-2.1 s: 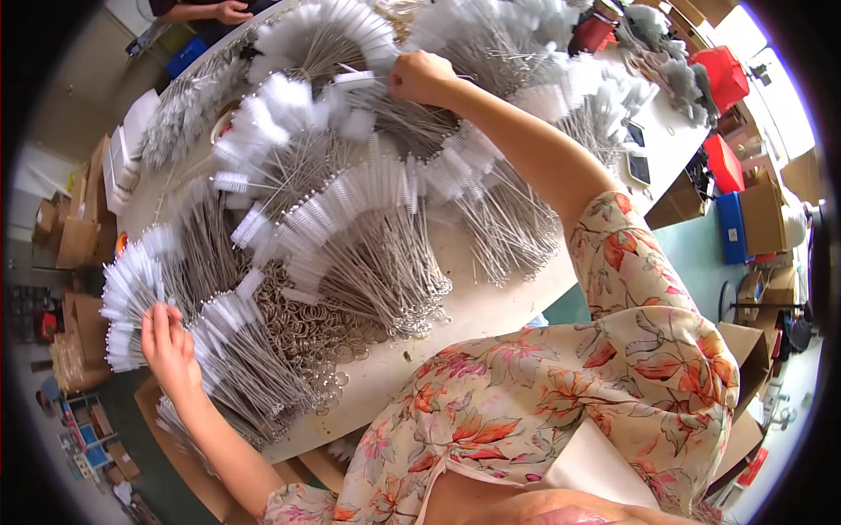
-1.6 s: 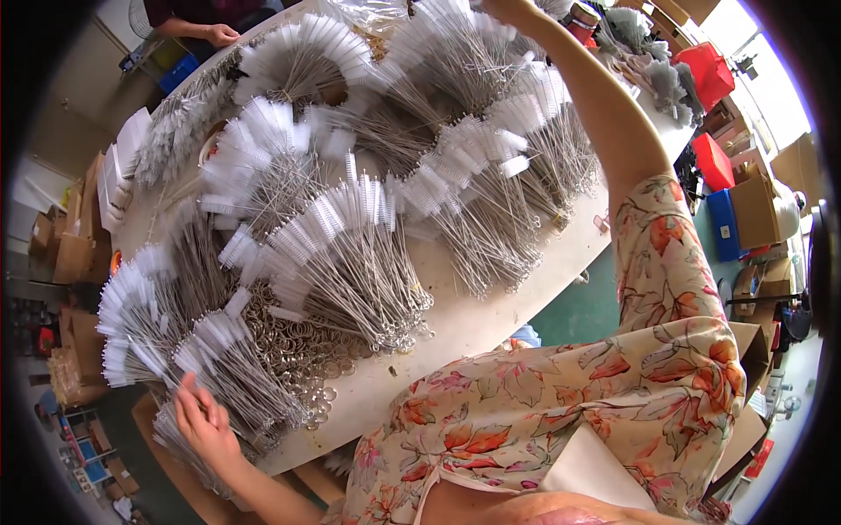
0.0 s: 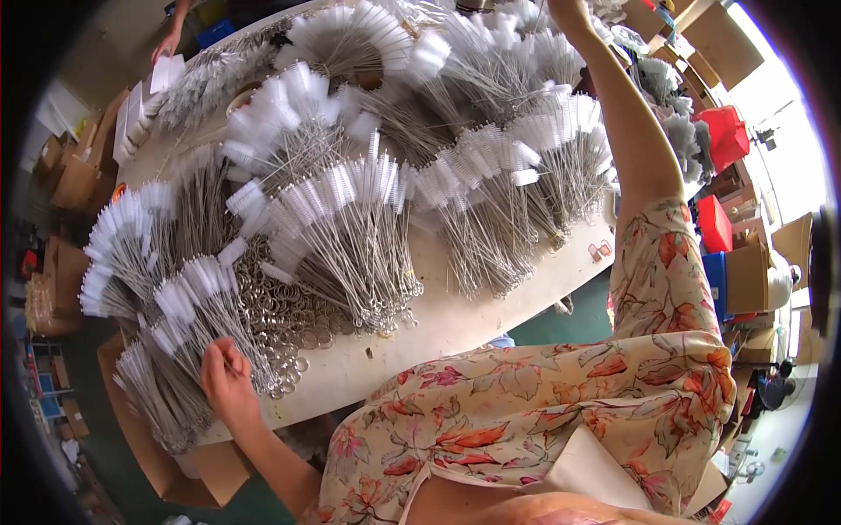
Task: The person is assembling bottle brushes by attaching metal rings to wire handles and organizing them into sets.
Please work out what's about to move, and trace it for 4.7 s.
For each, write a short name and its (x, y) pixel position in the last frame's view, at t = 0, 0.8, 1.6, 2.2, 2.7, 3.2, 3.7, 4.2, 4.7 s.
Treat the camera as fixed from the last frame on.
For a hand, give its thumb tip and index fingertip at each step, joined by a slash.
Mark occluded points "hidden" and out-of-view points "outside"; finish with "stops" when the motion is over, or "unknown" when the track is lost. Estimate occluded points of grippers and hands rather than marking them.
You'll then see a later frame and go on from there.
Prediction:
bunch of white-bristled wire brushes: hidden (407, 352) (420, 383) (453, 320) (332, 347) (392, 322) (311, 351) (308, 366) (394, 329)
metal split ring: hidden hidden hidden (305, 319) (310, 342) (308, 364) (297, 362) (290, 366) (336, 374)
left hand: (208, 348)/(225, 340) (405, 321)/(395, 317) (412, 387)/(403, 381) (303, 318)/(298, 321) (294, 348)/(307, 344) (305, 370)/(293, 352) (296, 372)/(276, 357) (286, 370)/(277, 348) (213, 340)/(207, 337)
right hand: outside (402, 273)/(383, 285) (416, 379)/(423, 384) (385, 337)/(381, 334) (324, 357)/(324, 360) (334, 376)/(324, 373) (304, 360)/(305, 365) (307, 377)/(311, 376) (358, 371)/(345, 370)

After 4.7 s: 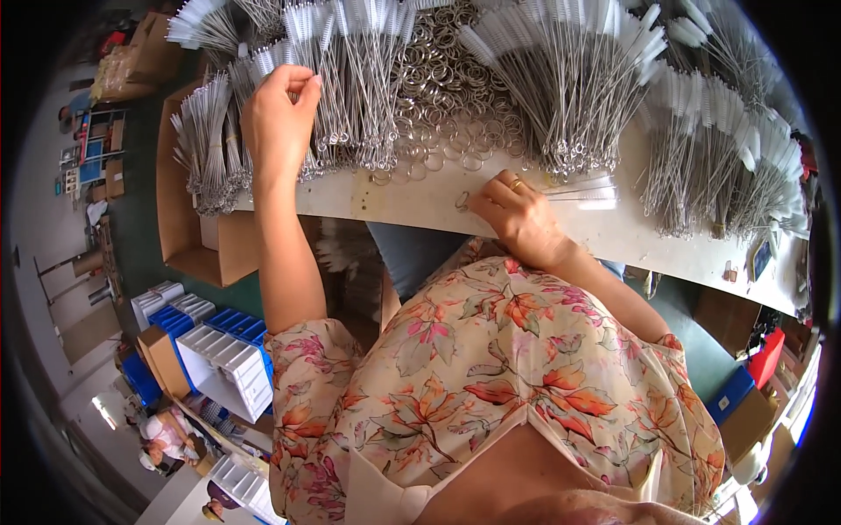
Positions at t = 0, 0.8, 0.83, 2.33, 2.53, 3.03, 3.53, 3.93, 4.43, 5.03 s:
bunch of white-bristled wire brushes: (559, 194) (540, 195) stops
bunch of white-bristled wire brushes: hidden hidden hidden (807, 214) (808, 219) (780, 236) (776, 259) (725, 104) (528, 214) (509, 182)
left hand: (330, 84)/(323, 79) (233, 115)/(229, 121) (229, 127)/(227, 132) (266, 75)/(292, 67) (370, 68)/(399, 71) (343, 115)/(367, 119) (379, 122)/(397, 129) (598, 123)/(609, 100) (548, 138)/(545, 114) (482, 233)/(511, 98)
right hand: (493, 213)/(479, 203) (637, 3)/(621, 7) (674, 0)/(650, 3) (786, 162)/(787, 162) unknown

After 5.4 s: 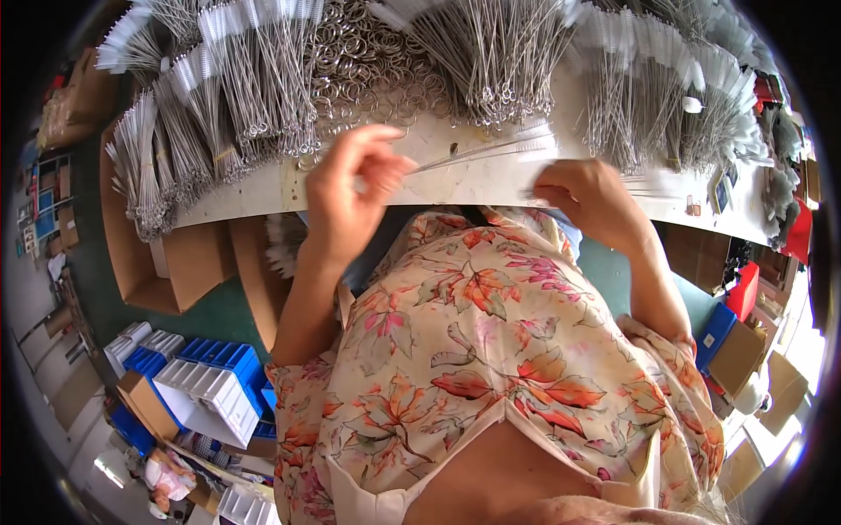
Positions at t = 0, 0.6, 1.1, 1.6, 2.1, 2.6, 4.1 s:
bunch of white-bristled wire brushes: (486, 150) (473, 144) (456, 136) (447, 141) (371, 107) (403, 117) hidden
metal split ring: (398, 171) (387, 158) (429, 89) (405, 36) (389, 36) (348, 64) hidden
bunch of white-bristled wire brushes: (624, 192) (500, 160) (480, 59) (439, 72) (415, 83) (398, 123) hidden
left hand: (412, 158)/(397, 151) (366, 146)/(382, 130) (396, 101)/(407, 23) (347, 41)/outside outside/(395, 7) (328, 50)/(355, 38) (221, 185)/(239, 166)
right hand: (544, 192)/(547, 185) (427, 168)/(416, 160) (500, 59)/(457, 82) (451, 78)/(441, 62) (471, 50)/(443, 46) (405, 78)/(393, 71) (428, 117)/(422, 110)

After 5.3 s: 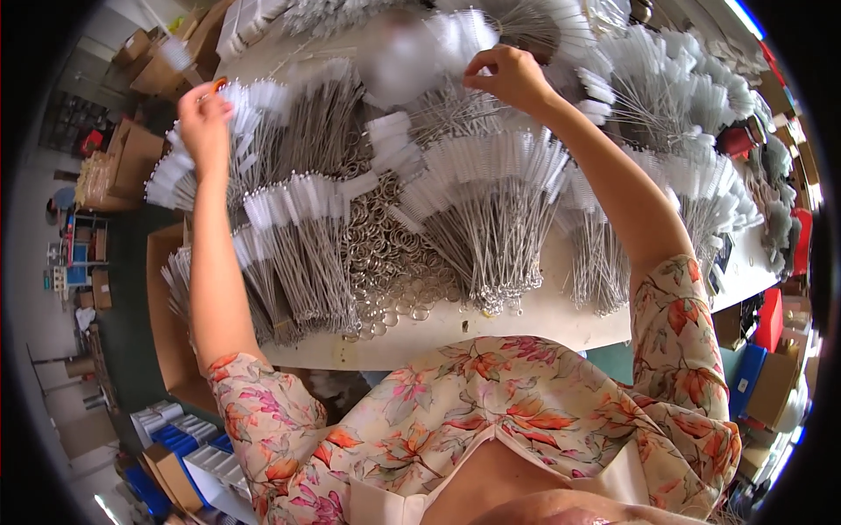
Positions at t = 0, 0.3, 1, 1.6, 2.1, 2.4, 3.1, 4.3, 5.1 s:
bunch of white-bristled wire brushes: (440, 63) (503, 62) (610, 76) (550, 31) (565, 40) (583, 47) (501, 277) (531, 301) (515, 303)
metal split ring: hidden hidden hidden hidden hidden hidden hidden (371, 244) (390, 336)
left hand: (212, 97)/(211, 87) (300, 134)/(290, 135) (246, 154)/(246, 131) (244, 306)/(261, 284) (260, 324)/(279, 306) (334, 278)/(355, 259) (474, 307)/(473, 296) (375, 243)/(365, 245) (387, 342)/(381, 315)
right hand: (470, 82)/(474, 75) outside (626, 87)/(625, 85) (556, 48)/(560, 48) (568, 62)/(573, 60) (575, 21)/(563, 40) (514, 237)/(496, 243) (469, 304)/(464, 298) (424, 347)/(411, 344)

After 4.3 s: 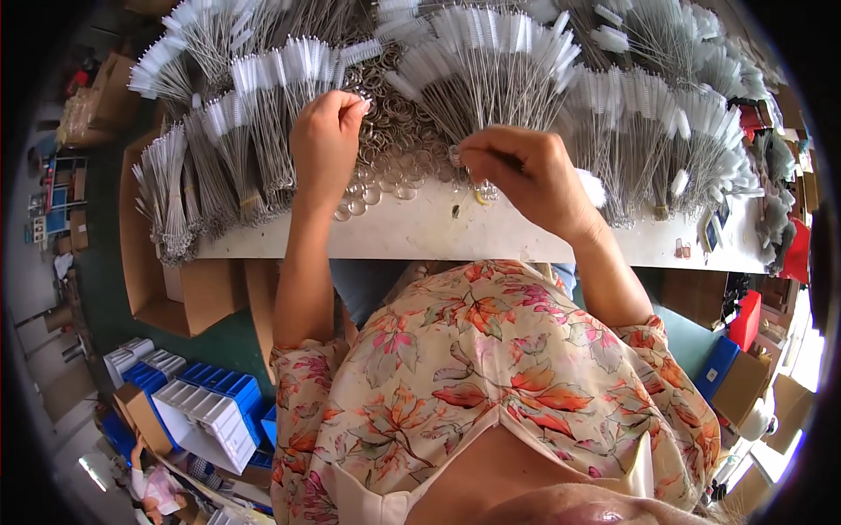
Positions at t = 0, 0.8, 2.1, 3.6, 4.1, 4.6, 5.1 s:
bunch of white-bristled wire brushes: (545, 176) (540, 139) (494, 217) (483, 220) stops
metal split ring: (364, 105) (383, 142) (395, 213) (398, 235) stops
bunch of white-bristled wire brushes: hidden hidden hidden (619, 111) (716, 164) (681, 113) outside
left hand: (369, 105)/(357, 106) (376, 155)/(375, 115) (327, 109)/(330, 99) (182, 166)/(179, 177) (160, 162)/(162, 154) (199, 139)/(215, 129) (482, 81)/(485, 33)
right hand: (476, 159)/(469, 155) (422, 182)/(408, 166) (416, 220)/(415, 218) (622, 127)/(622, 129) (719, 174)/(716, 161) (746, 83)/(746, 97) outside/(472, 11)

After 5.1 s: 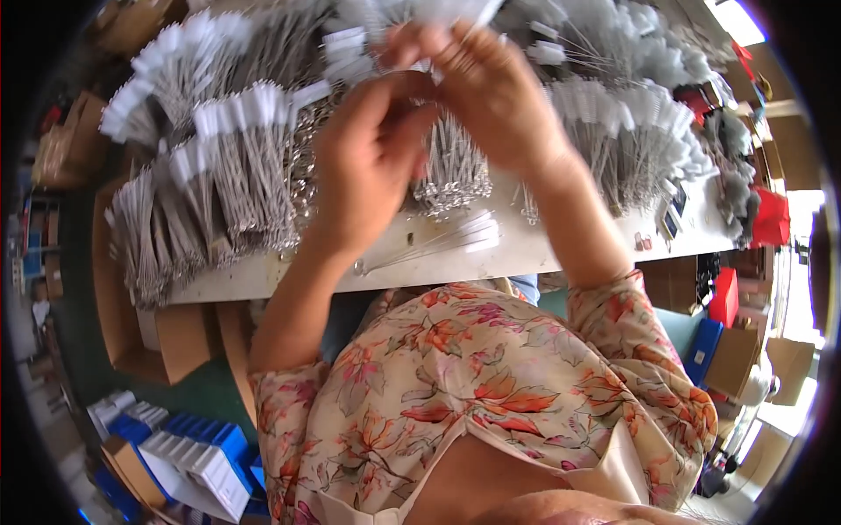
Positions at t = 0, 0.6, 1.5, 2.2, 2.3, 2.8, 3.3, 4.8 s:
bunch of white-bristled wire brushes: (436, 245) (436, 245) (436, 245) (426, 262) (425, 265) (403, 246) (396, 229) (391, 245)
metal split ring: (359, 268) hidden hidden (357, 245) (357, 242) (352, 225) (362, 214) (346, 215)
bunch of white-bristled wire brushes: (460, 29) (391, 251) (553, 244) (439, 240) (430, 234) (391, 213) (395, 203) (380, 236)
left hand: (417, 112)/(416, 68) (408, 186)/(403, 173) (411, 274)/(392, 246) (345, 232)/(348, 214) (346, 236)/(352, 222) (346, 235)/(352, 199) (358, 224)/(350, 188) (337, 217)/(340, 181)
right hand: (431, 30)/(400, 50) (424, 113)/(391, 121) (486, 267)/(482, 268) (380, 250)/(376, 245) (381, 243)/(379, 247) (383, 225)/(375, 236) (371, 199)/(372, 189) (368, 215)/(361, 208)

